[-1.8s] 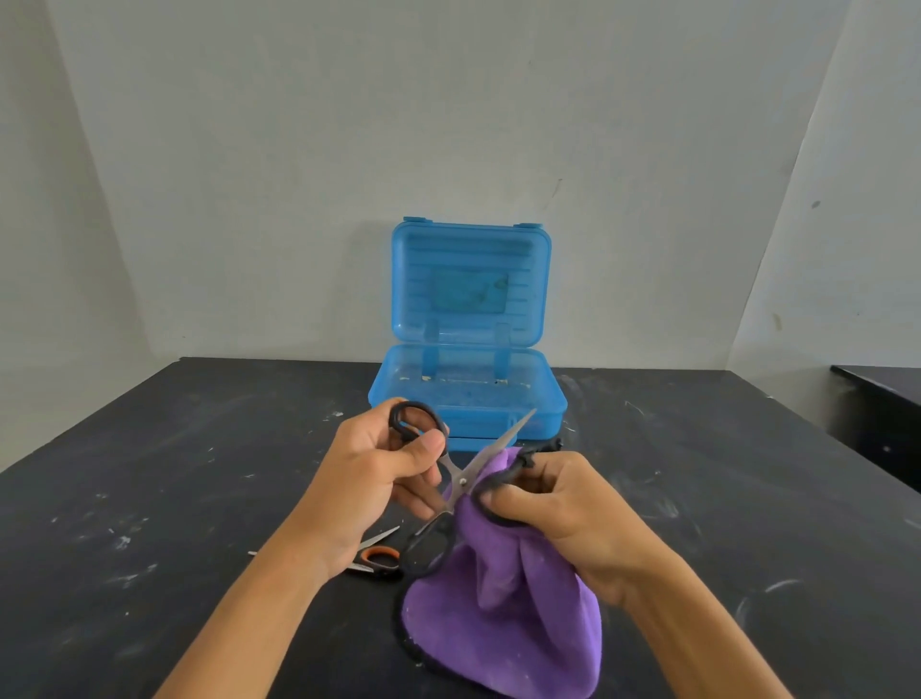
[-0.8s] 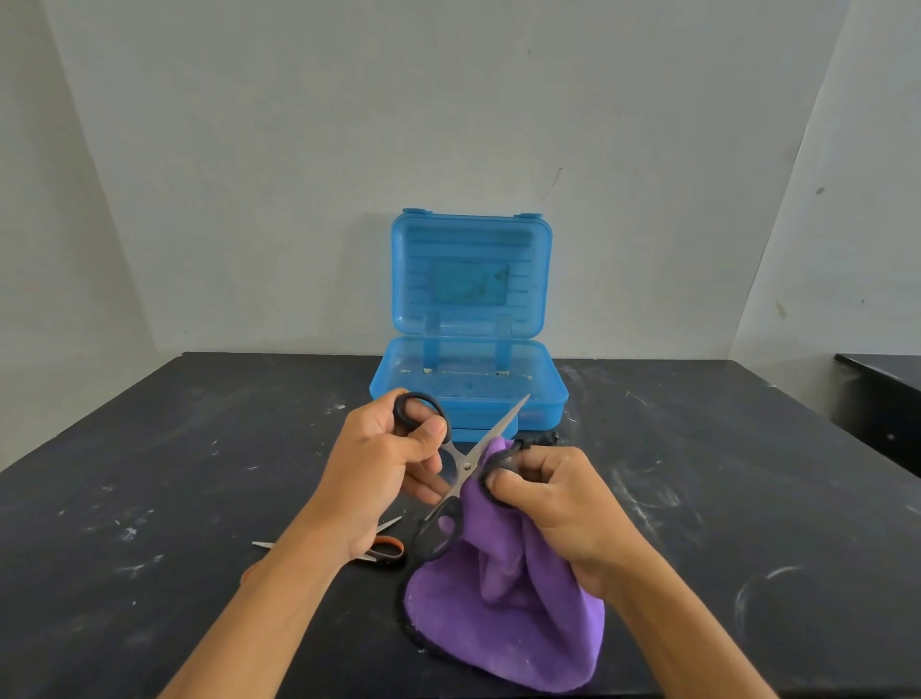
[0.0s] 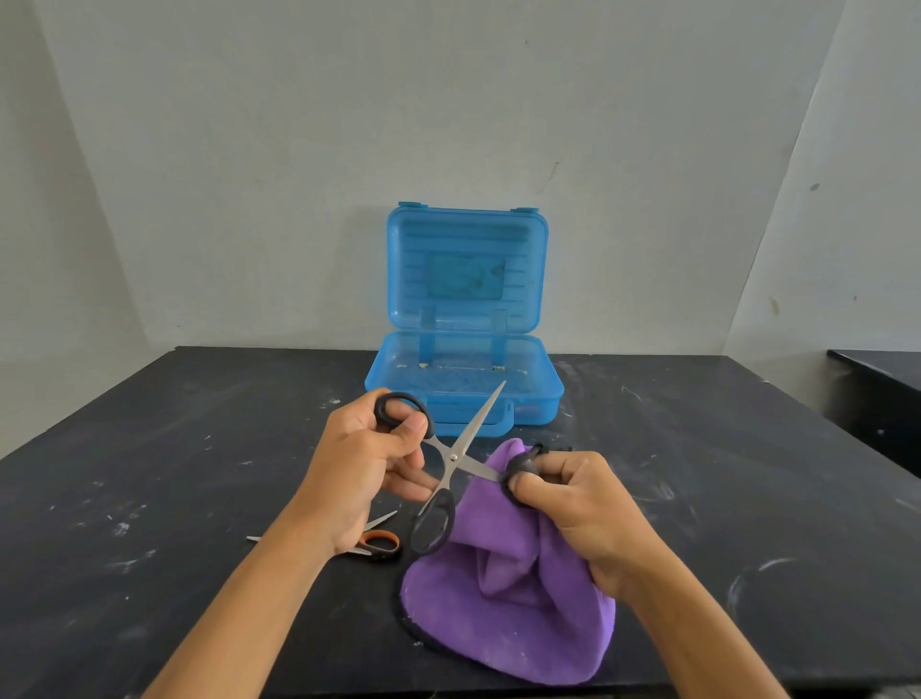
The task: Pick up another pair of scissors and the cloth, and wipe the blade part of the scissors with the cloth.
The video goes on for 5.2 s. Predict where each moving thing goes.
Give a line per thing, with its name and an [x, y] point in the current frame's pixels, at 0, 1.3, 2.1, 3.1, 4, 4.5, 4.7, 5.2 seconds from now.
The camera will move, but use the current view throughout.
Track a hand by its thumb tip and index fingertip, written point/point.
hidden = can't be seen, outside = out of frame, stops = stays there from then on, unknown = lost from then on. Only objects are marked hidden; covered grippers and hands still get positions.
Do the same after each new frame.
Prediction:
black-handled scissors: [453, 458] [431, 452] [472, 492] [478, 488] [467, 486] [468, 504] stops
purple cloth: [509, 576] [518, 554] [514, 583] [511, 584] [509, 584] [507, 594] [516, 593] [523, 587]
left hand: [416, 422]/[420, 433] [398, 417]/[394, 429] [457, 436]/[447, 447] [457, 442]/[445, 456] [442, 429]/[443, 441] [444, 435]/[460, 421] [453, 436]/[470, 422] [457, 433]/[474, 420]
right hand: [502, 481]/[503, 503] [526, 434]/[523, 454] [478, 462]/[496, 502] [492, 444]/[496, 492] [488, 450]/[486, 488] [493, 463]/[480, 494] [509, 457]/[500, 490] [525, 447]/[507, 482]

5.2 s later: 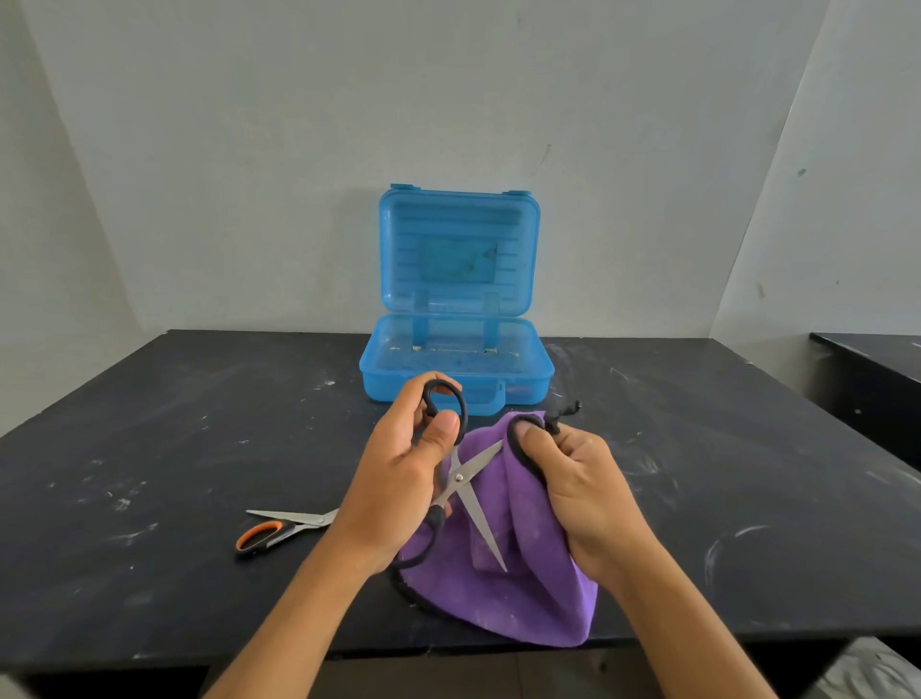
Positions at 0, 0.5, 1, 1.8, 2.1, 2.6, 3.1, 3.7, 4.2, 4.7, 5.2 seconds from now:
black-handled scissors: [459, 477] [450, 477] [446, 477] [444, 455] [447, 458] [450, 467] [449, 468] [437, 478] [465, 462] [474, 412] [463, 373]
purple cloth: [512, 551] [510, 548] [507, 552] [490, 561] [486, 564] [491, 568] [496, 567] [514, 538] [511, 541] [493, 554] [492, 560]
left hand: [450, 407]/[466, 394] [444, 406]/[461, 391] [444, 406]/[459, 390] [442, 388]/[459, 375] [448, 390]/[462, 377] [447, 399]/[462, 382] [447, 398]/[462, 386] [438, 414]/[460, 405] [436, 455]/[473, 424] [486, 460]/[493, 434] [468, 421]/[493, 432]
right hand: [515, 420]/[498, 454] [508, 426]/[495, 435] [493, 438]/[485, 442] [462, 452]/[450, 449] [462, 450]/[447, 458] [470, 450]/[456, 459] [486, 438]/[471, 448] [531, 405]/[516, 412] [527, 415]/[521, 411] [535, 403]/[519, 400] [501, 412]/[495, 412]

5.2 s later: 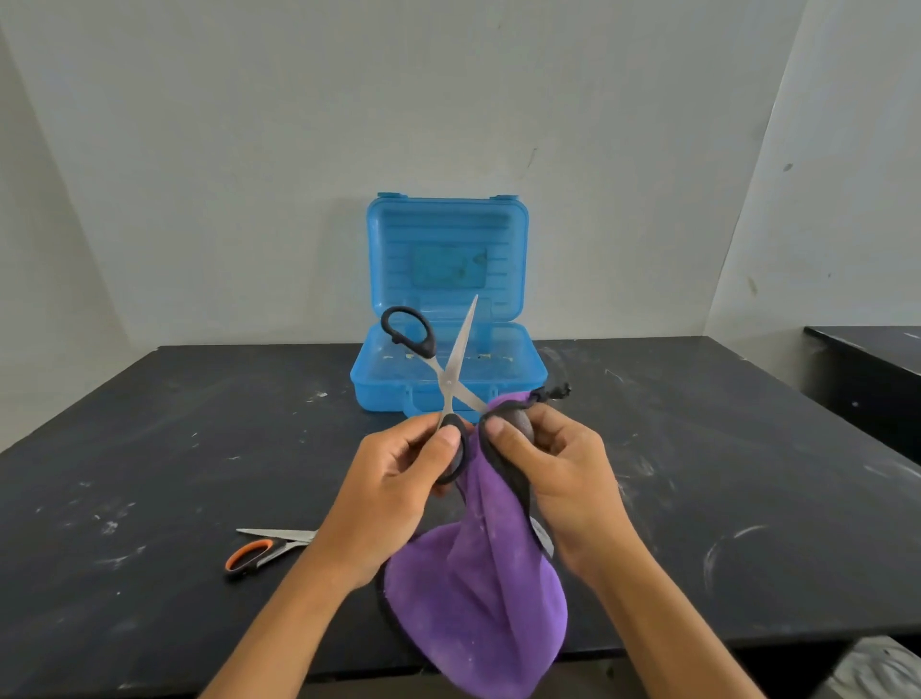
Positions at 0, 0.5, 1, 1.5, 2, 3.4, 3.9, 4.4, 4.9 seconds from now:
black-handled scissors: [449, 383] [449, 397] [443, 398] [471, 415] [458, 420] [469, 424] [462, 430] [473, 419] [464, 420]
purple cloth: [484, 574] [500, 560] [503, 569] [484, 570] [489, 577] [492, 565] [500, 559] [503, 552] [509, 553]
left hand: [455, 431]/[481, 442] [417, 421]/[451, 423] [410, 423]/[441, 422] [442, 435]/[460, 454] [432, 435]/[445, 446] [448, 440]/[462, 454] [438, 441]/[455, 456] [448, 434]/[463, 446] [437, 434]/[454, 446]
right hand: [490, 421]/[483, 421] [511, 420]/[504, 432] [505, 436]/[493, 466] [469, 433]/[450, 453] [473, 441]/[457, 466] [485, 419]/[472, 436] [514, 409]/[496, 430] [535, 401]/[514, 416] [556, 404]/[541, 416]

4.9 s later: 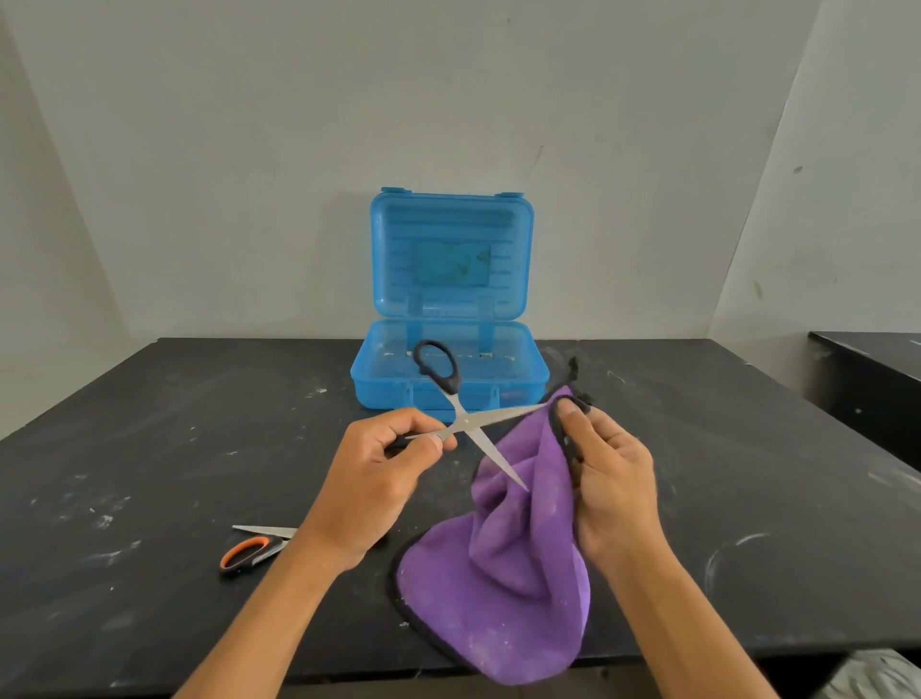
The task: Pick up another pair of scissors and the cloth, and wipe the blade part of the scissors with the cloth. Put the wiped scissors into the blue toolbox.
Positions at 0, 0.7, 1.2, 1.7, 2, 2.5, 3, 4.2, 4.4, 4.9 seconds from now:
black-handled scissors: [465, 421] [467, 435] [471, 399] [465, 390] [457, 374] [475, 331] [462, 340] [487, 364] stops
left hand: [437, 435]/[455, 447] [438, 440]/[469, 459] [414, 412]/[432, 419] [437, 421]/[431, 413] [444, 410]/[430, 405] [464, 394]/[454, 368] [427, 338]/[416, 311] [394, 359]/[385, 326] [359, 396]/[356, 360] [261, 542]/[258, 525]
right hand: [558, 406]/[544, 418] [480, 439]/[471, 383] [496, 427]/[487, 423] [478, 423]/[477, 402] [468, 401]/[472, 384] [471, 348]/[467, 346] [471, 341]/[461, 344] [455, 342]/[450, 324] [419, 375]/[414, 350] [351, 529]/[353, 497]

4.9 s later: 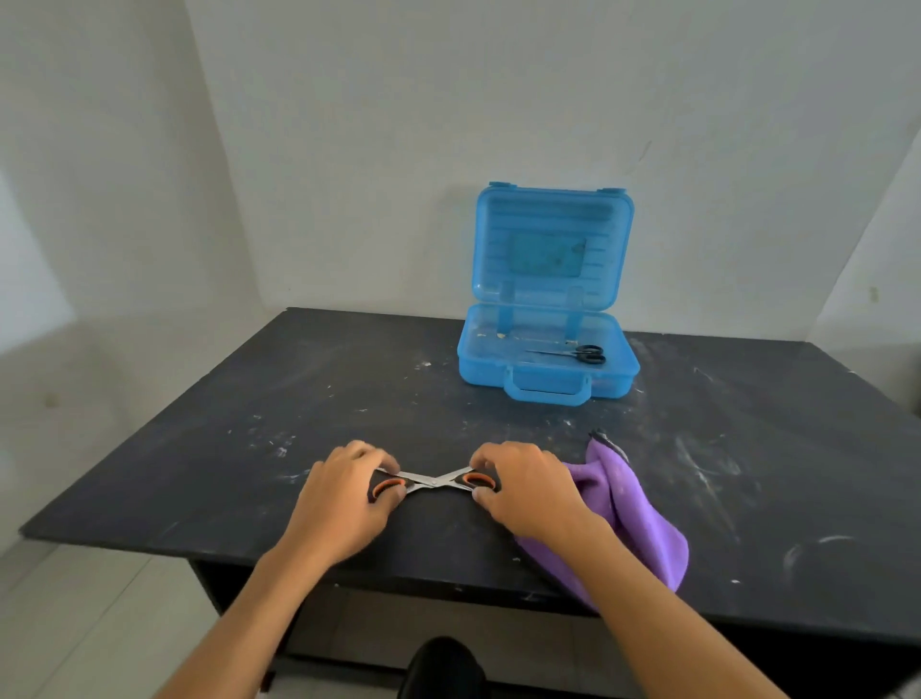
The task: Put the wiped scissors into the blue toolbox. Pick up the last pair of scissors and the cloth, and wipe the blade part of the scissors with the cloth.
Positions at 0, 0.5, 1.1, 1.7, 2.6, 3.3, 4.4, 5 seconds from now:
purple cloth: [622, 522] [622, 522] [622, 522] [622, 522] [607, 478] [564, 490] [574, 451] [558, 471]
orange and black scissors: [435, 483] [435, 482] [467, 382] [486, 380] [548, 388] [548, 402] [547, 365] [534, 375]
left hand: [405, 483]/[401, 469] [396, 489]/[395, 471] [445, 413]/[434, 392] [461, 414]/[466, 392] [518, 410]/[526, 383] [516, 423]/[530, 397] [505, 376]/[520, 352] [483, 359]/[515, 360]
right hand: [471, 482]/[470, 458] [464, 490]/[477, 484] [488, 416]/[501, 404] [509, 418]/[521, 394] [632, 357]/[625, 382] [572, 387]/[579, 378] [583, 342]/[577, 331] [546, 375]/[535, 375]

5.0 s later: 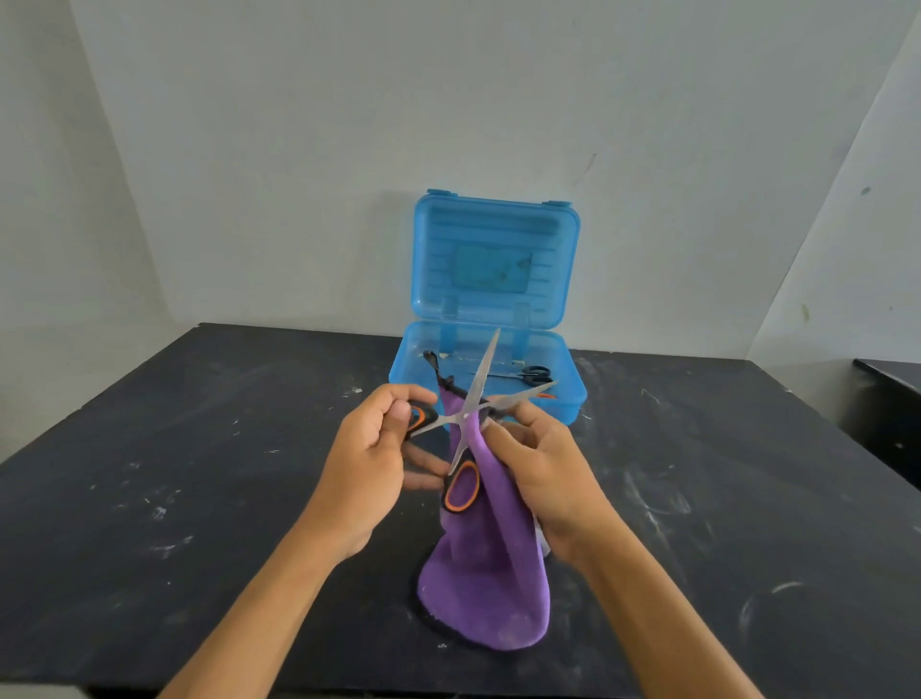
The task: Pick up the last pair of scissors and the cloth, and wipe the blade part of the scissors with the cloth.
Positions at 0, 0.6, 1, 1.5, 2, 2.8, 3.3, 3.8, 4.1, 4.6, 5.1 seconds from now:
purple cloth: [489, 542] [492, 551] [491, 553] [493, 551] [491, 556] [488, 556] [493, 557] [497, 554] [504, 549] [489, 565] [486, 575]
orange and black scissors: [466, 415] [469, 429] [470, 437] [478, 436] [468, 443] [475, 438] [467, 439] [460, 441] [454, 435] [468, 440] [463, 447]
left hand: [402, 402]/[440, 403] [405, 413]/[441, 418] [408, 420]/[444, 425] [415, 413]/[450, 418] [407, 421]/[442, 426] [412, 415]/[447, 421] [403, 413]/[438, 417] [395, 413]/[430, 418] [387, 410]/[425, 416] [407, 403]/[442, 415] [404, 407]/[441, 419]
right hand: [476, 421]/[464, 420] [488, 424]/[470, 436] [486, 427]/[478, 440] [496, 423]/[489, 443] [486, 431]/[479, 450] [492, 428]/[490, 442] [496, 432]/[497, 424] [521, 430]/[507, 424] [528, 422]/[516, 416] [478, 441]/[474, 434] [474, 453]/[477, 445]

